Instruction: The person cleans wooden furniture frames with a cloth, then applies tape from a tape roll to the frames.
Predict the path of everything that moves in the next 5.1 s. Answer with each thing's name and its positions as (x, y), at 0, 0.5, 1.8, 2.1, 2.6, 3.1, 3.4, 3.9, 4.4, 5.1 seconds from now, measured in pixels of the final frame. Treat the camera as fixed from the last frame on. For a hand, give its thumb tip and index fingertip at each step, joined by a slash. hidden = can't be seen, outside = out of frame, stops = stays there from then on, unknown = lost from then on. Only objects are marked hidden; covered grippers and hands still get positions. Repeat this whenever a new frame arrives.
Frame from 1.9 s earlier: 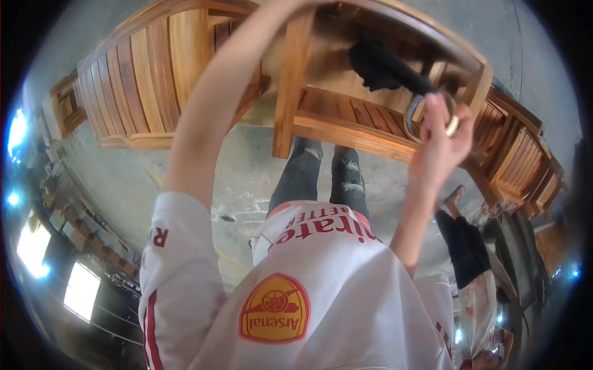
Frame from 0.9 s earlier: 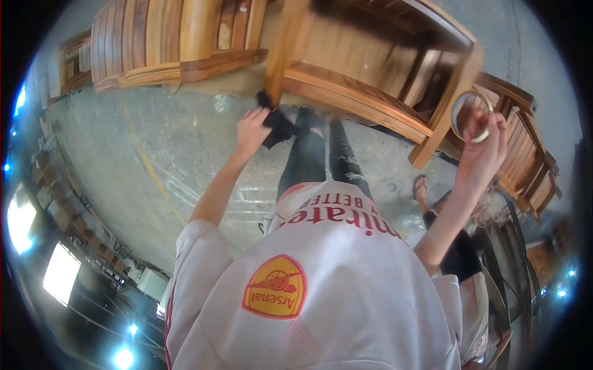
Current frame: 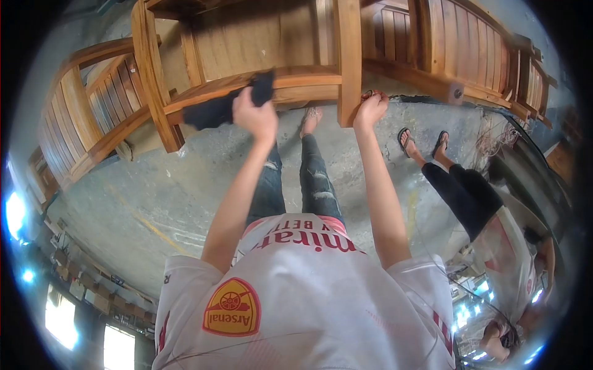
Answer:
black cloth: (225, 105) (327, 151) outside (304, 36) (403, 78) (471, 71) stops
roll of masking tape: (370, 97) (362, 129) (355, 166) (355, 161) (385, 190) (439, 314) outside (353, 137) (398, 80) (411, 122)
left hand: (263, 94)/(254, 87) (332, 152)/(327, 153) outside (354, 71)/(345, 66) (539, 134)/(539, 121) (430, 329)/(471, 307) outside (308, 185)/(297, 152) (384, 87)/(378, 77) outside
right hand: (378, 93)/(374, 90) (378, 118)/(375, 117) (364, 157)/(362, 157) (366, 153)/(364, 151) (386, 187)/(386, 179) (426, 312)/(464, 299) outside (337, 157)/(336, 144) (390, 92)/(389, 94) (412, 133)/(409, 132)

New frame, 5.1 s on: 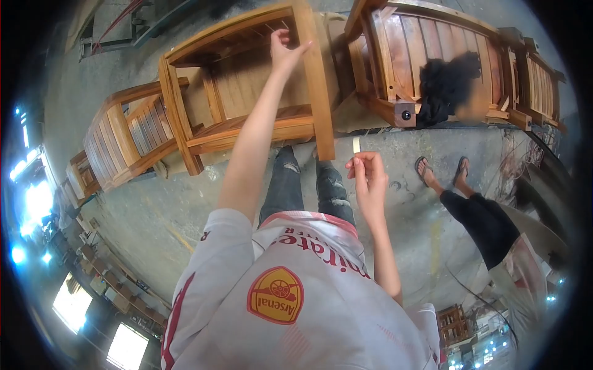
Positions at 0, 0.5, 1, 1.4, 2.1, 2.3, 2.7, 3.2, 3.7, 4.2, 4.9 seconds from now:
roll of masking tape: (357, 150) (297, 105) (208, 85) (198, 74) (224, 70) (293, 40) (323, 45) (348, 51) (349, 68) (349, 88) (431, 93)
slatted wooden side table: (248, 88) (248, 88) (248, 88) (248, 88) (248, 88) (248, 88) (252, 80) (238, 81) (204, 39) (242, 53) (223, 87)
left hand: (312, 43)/(283, 31) (285, 55)/(279, 41) (205, 90)/(205, 84) (191, 76)/(193, 77) (191, 52)/(190, 59) (189, 51)/(185, 63) (165, 69)/(172, 72) (149, 75)/(163, 77) (114, 82)/(123, 78) (204, 91)/(200, 84) (342, 152)/(341, 132)
right hand: (358, 160)/(355, 159) (300, 116)/(309, 85) (210, 94)/(208, 78) (199, 79)/(201, 79) (219, 78)/(222, 78) (285, 45)/(290, 45) (355, 50)/(358, 54) (343, 44)/(345, 47) outside (351, 87)/(350, 87) (326, 180)/(327, 178)

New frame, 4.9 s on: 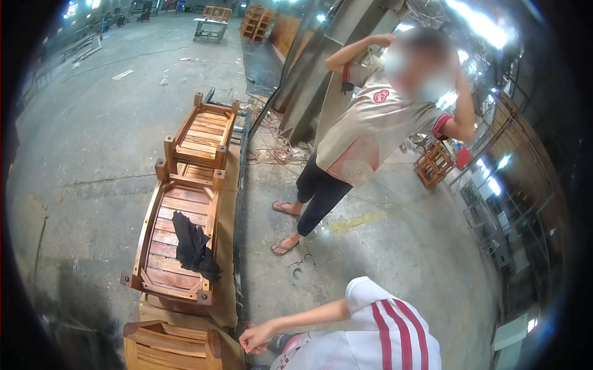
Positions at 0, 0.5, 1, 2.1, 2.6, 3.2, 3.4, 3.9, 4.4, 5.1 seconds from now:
black cloth: (195, 247) (195, 247) (182, 296) (162, 346) outside (175, 238) (186, 263) stops
roll of masking tape: (194, 272) (198, 227) (181, 290) (189, 323) (198, 322) (234, 284) (235, 311) (247, 359) (250, 358) hidden
left hand: (233, 336)/(222, 333) outside outside/(187, 369) (179, 368)/(158, 365) outside (198, 298)/(164, 287) (242, 323)/(225, 310) (248, 363)/(242, 361) (254, 361)/(251, 362) (256, 359)/(253, 360)
right hand: (248, 351)/(248, 350) (190, 236)/(191, 220) (184, 301)/(167, 285) (187, 324)/(184, 319) (201, 325)/(195, 319) (236, 289)/(230, 278) (238, 314)/(228, 306) (251, 362)/(235, 357) (250, 357)/(243, 357) (255, 356)/(258, 353)

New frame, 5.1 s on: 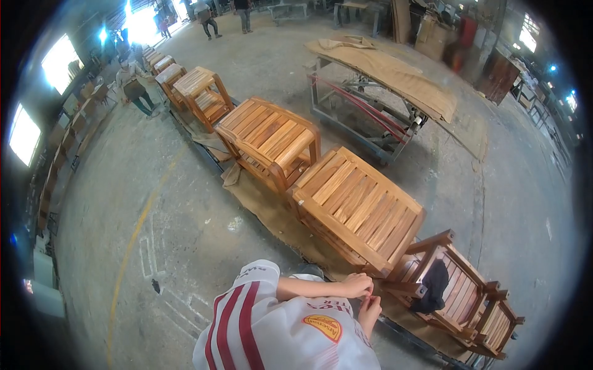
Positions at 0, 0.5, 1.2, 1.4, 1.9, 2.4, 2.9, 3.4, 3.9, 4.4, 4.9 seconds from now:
roll of masking tape: hidden hidden (380, 290) (376, 290) (366, 289) (359, 281) (378, 286) (382, 292) (378, 297) (371, 298) (369, 299)
left hand: (367, 295)/(367, 292) (374, 292)/(371, 291) (371, 258)/(368, 259) (361, 217)/(358, 214) (364, 215)/(366, 191) (366, 217)/(361, 178) (381, 245)/(386, 234) (379, 291)/(384, 285) (374, 300)/(375, 297) (363, 300)/(364, 296) (365, 292)/(364, 289)
right hand: (368, 296)/(368, 299) (374, 294)/(375, 296) (374, 293)/(375, 295) (370, 294)/(371, 296) (364, 293)/(363, 295) (359, 285)/(358, 287) (373, 289)/(376, 285) (377, 296)/(395, 287) (374, 300)/(378, 296) (367, 301)/(367, 302) (366, 302)/(367, 303)

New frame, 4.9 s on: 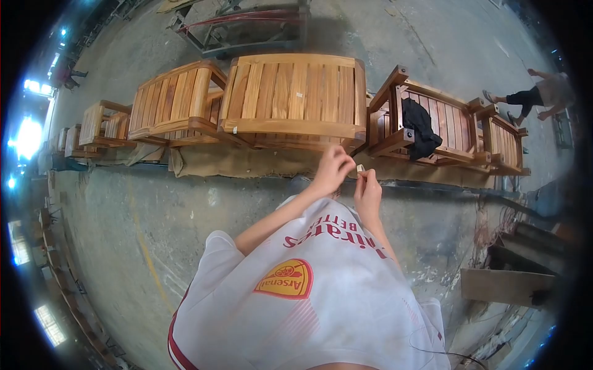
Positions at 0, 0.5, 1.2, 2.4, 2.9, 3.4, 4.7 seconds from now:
left hand: (352, 167)/(349, 164) (313, 109)/(310, 106) (314, 109)/(298, 69) (312, 111)/(296, 70) (294, 87)/(291, 69) (299, 97)/(293, 69) (360, 173)/(360, 168)

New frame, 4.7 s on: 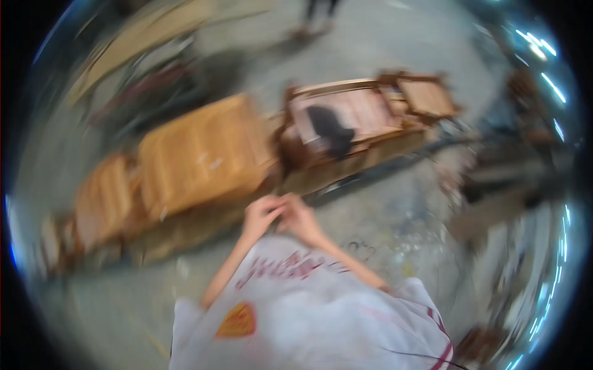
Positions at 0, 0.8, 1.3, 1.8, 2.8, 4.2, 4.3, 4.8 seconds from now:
roll of masking tape: hidden (315, 212) (315, 210) (326, 222) (349, 247) (307, 313) (302, 317) (291, 325)
left hand: (281, 210)/(281, 204) (308, 215)/(306, 214) (310, 209)/(307, 208) (317, 197)/(314, 196) (252, 179)/(248, 176) (250, 177)/(245, 174) (249, 179)/(246, 176) (246, 188)/(248, 182)
right hand: (285, 215)/(283, 203) (313, 216)/(316, 205) (318, 214)/(318, 214) (323, 204)/(326, 205) (350, 265)/(346, 254) (296, 326)/(297, 314) (292, 328)/(294, 318) (282, 334)/(286, 324)

